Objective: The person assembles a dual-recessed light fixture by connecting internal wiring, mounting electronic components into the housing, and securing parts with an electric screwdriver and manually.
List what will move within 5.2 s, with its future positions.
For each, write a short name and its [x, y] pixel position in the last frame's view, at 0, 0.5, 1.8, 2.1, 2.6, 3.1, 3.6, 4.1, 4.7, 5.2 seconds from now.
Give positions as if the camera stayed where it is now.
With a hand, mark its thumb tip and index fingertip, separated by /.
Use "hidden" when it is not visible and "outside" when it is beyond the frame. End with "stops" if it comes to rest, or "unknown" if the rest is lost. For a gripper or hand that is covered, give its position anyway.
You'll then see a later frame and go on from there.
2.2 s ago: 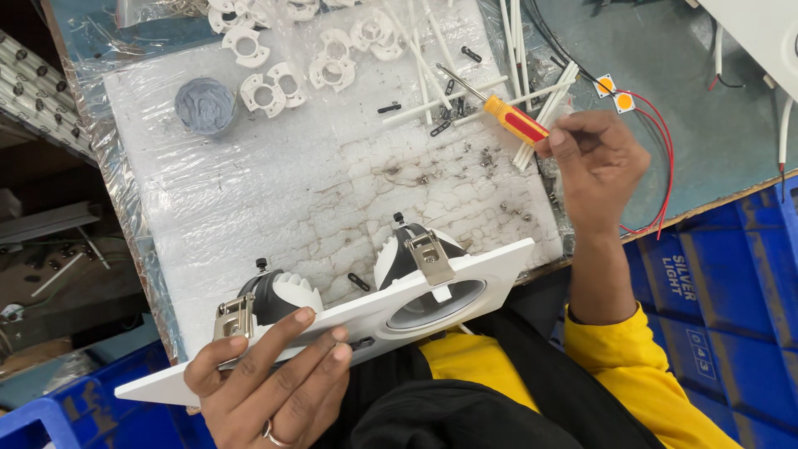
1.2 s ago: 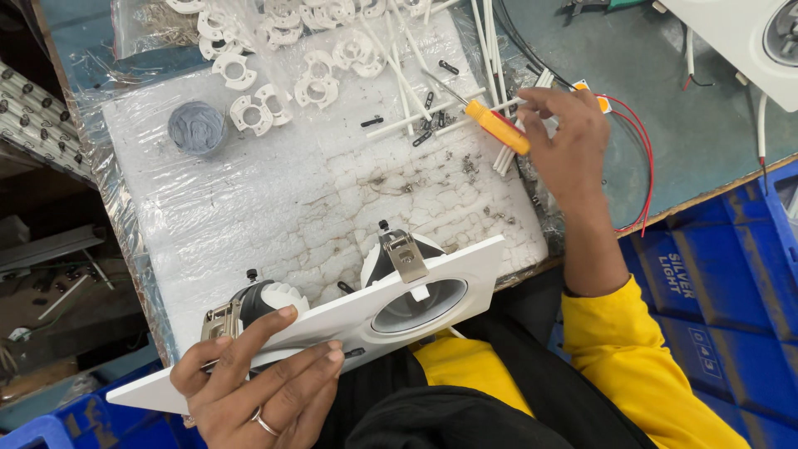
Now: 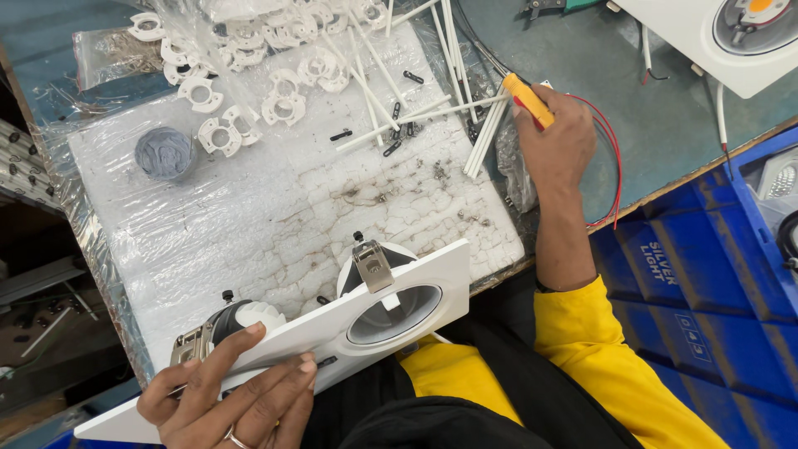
yellow-handled screwdriver: [526, 99] [508, 64] [571, 140] stops
small black plastic clamp: [325, 362] [331, 363] [245, 239] [356, 201] [399, 195] [410, 172] hidden hidden [278, 307] [290, 317]
clear plastic bag of screws: [515, 168] [515, 168] [515, 168] [515, 168] [515, 168] [515, 168] [515, 168] [515, 168] [515, 168] [514, 189]
left hand: [305, 382]/[302, 372] [310, 382]/[308, 377] [222, 264]/[212, 251] [339, 193]/[346, 192] [383, 190]/[391, 187] [393, 170]/[401, 163] [425, 233]/[433, 215] [448, 398]/[437, 373] [276, 329]/[268, 321] [272, 325]/[255, 321]
right hand: [517, 109]/[536, 86] [507, 103]/[487, 92] [499, 88]/[493, 65] [515, 115]/[510, 85] [529, 150]/[512, 122] [510, 166]/[511, 131] [539, 234]/[551, 214] [449, 365]/[460, 358] [506, 158]/[490, 141] [501, 154]/[480, 149]

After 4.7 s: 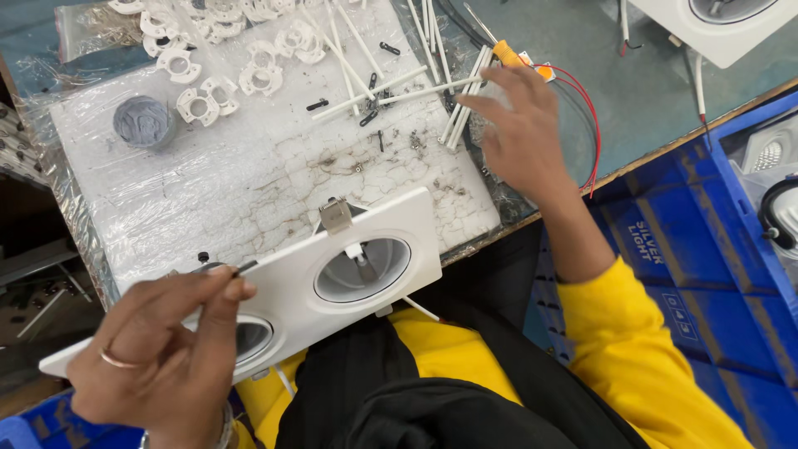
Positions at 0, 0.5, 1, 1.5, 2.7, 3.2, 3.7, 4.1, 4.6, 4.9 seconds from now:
small black plastic clamp: [244, 268] [258, 279] [264, 280] [272, 284] [305, 303] [308, 303] [311, 305] stops
clear plastic bag of screws: [493, 162] [495, 157] [505, 144] [511, 81] [514, 117] stops
left hand: [243, 290]/[234, 281] [240, 287]/[220, 281] [252, 284]/[232, 282] [261, 288]/[238, 288] [290, 307]/[277, 299] [293, 313]/[281, 306] [299, 319]/[286, 312] [300, 323]/[286, 314] stops
right hand: [484, 126]/[467, 108] [482, 125]/[460, 122] [521, 102]/[489, 107] [465, 113]/[467, 107] [430, 151]/[425, 144] [432, 147]/[428, 141] [434, 149]/[434, 144] [436, 150]/[429, 144] [435, 116]/[422, 115] [393, 106]/[372, 107]

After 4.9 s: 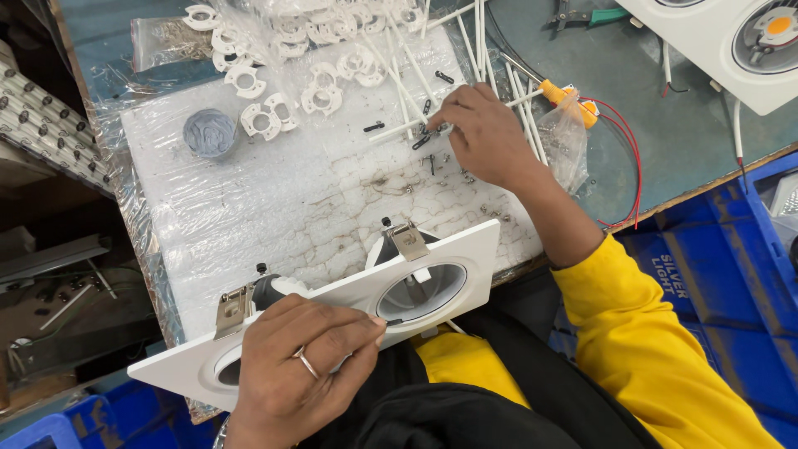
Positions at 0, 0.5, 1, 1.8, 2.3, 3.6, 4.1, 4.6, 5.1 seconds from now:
small black plastic clamp: [393, 322] [394, 312] [389, 311] [356, 296] [361, 294] [370, 290] [359, 293] [385, 304] [379, 291]
left hand: [380, 339]/[375, 329] [378, 325]/[375, 317] [374, 321]/[370, 315] [344, 313]/[339, 305] [347, 318]/[353, 316] [350, 322]/[367, 315] [341, 315]/[352, 315] [368, 318]/[375, 312] [365, 302]/[354, 294]
right hand: [458, 129]/[439, 128] [443, 163]/[441, 152] [442, 156]/[441, 147] [444, 158]/[446, 150] [443, 162]/[448, 155] [445, 159]/[439, 152] [442, 151]/[434, 148] [446, 146]/[435, 132] [497, 156]/[507, 115]

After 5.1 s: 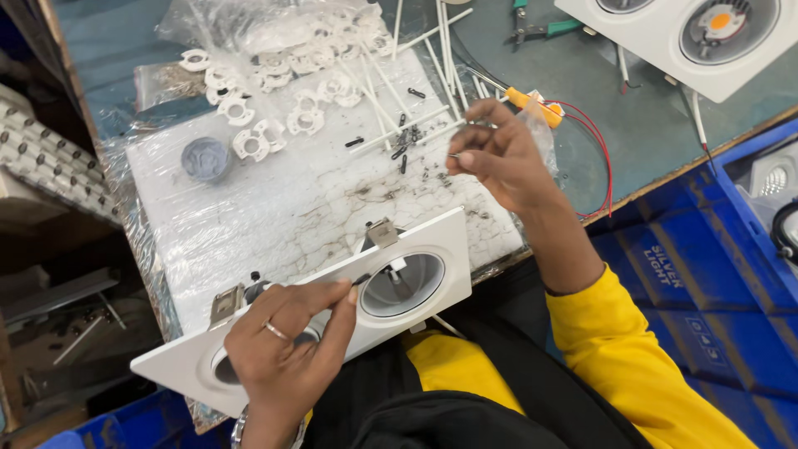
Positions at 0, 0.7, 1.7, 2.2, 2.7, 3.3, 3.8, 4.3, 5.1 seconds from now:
white dual recessed light fixture: [330, 306] [330, 306] [326, 279] [361, 224] [390, 193] [390, 199] [389, 198] [391, 187] [393, 197]
small black plastic clamp: [360, 279] [340, 260] [184, 321] [242, 308] [281, 276] hidden hidden hidden hidden
left hand: [348, 291]/[337, 282] [330, 282]/[322, 273] [186, 341]/[163, 337] [240, 332]/[225, 321] [276, 284]/[267, 299] [287, 283]/[286, 300] [288, 282]/[286, 292] [303, 263]/[293, 275] [300, 265]/[297, 274]
right hand: [466, 158]/[472, 120] [368, 262]/[384, 234] [397, 232]/[417, 200] [431, 204]/[426, 133] [441, 167]/[419, 107] [435, 159]/[432, 86] [433, 11]/outside outside [486, 171]/[340, 202]

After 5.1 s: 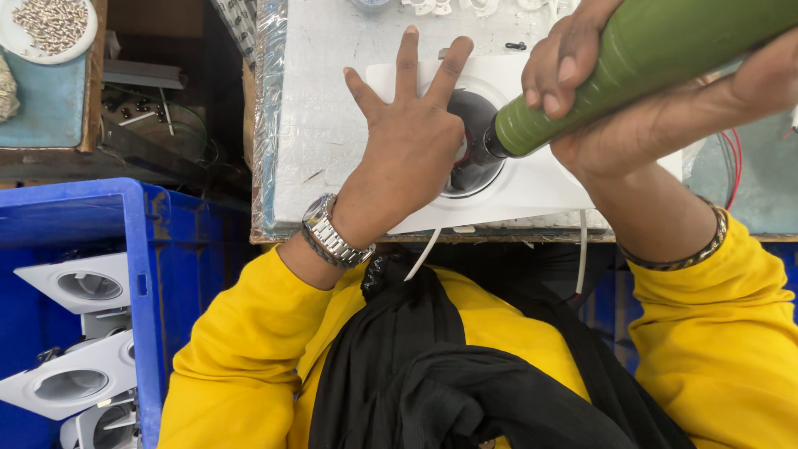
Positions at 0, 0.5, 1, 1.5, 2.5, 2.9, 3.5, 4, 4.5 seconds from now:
green electric screwdriver: [636, 62] [633, 68] [648, 74] [666, 79] [634, 60] [626, 64] [635, 70] [640, 73] [596, 42]
left hand: [438, 152]/[435, 157] [447, 153]/[438, 156] [441, 148]/[441, 154] [441, 146]/[450, 145] [444, 237]/[412, 202] [444, 235]/[412, 201] [454, 231]/[427, 177] [449, 226]/[425, 186] [460, 240]/[428, 188]
right hand: outside/[599, 82] outside/[592, 78] [763, 90]/[575, 50] [693, 148]/[547, 61] [789, 103]/[578, 53] [749, 113]/[570, 36] [633, 148]/[485, 60] [639, 160]/[500, 60] [711, 51]/[526, 25]

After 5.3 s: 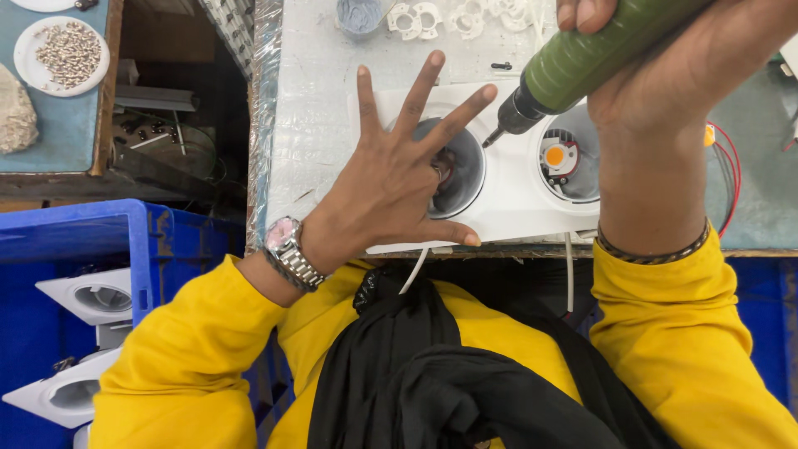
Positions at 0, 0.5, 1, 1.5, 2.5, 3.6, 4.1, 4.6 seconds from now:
white dual recessed light fixture: [511, 162] [507, 162] [510, 160] [515, 161] [521, 161] stops
green electric screwdriver: [598, 44] [615, 74] [623, 107] [621, 104] [611, 152] [627, 120] [628, 130] [620, 174]
left hand: [477, 249]/[406, 196] [460, 251]/[405, 193] [446, 261]/[397, 197] stops
right hand: outside outside/[679, 21] [795, 148]/[609, 100] [749, 159]/[599, 67] [714, 231]/[584, 101] [716, 195]/[585, 71] [724, 218]/[596, 81] [675, 270]/[566, 123]

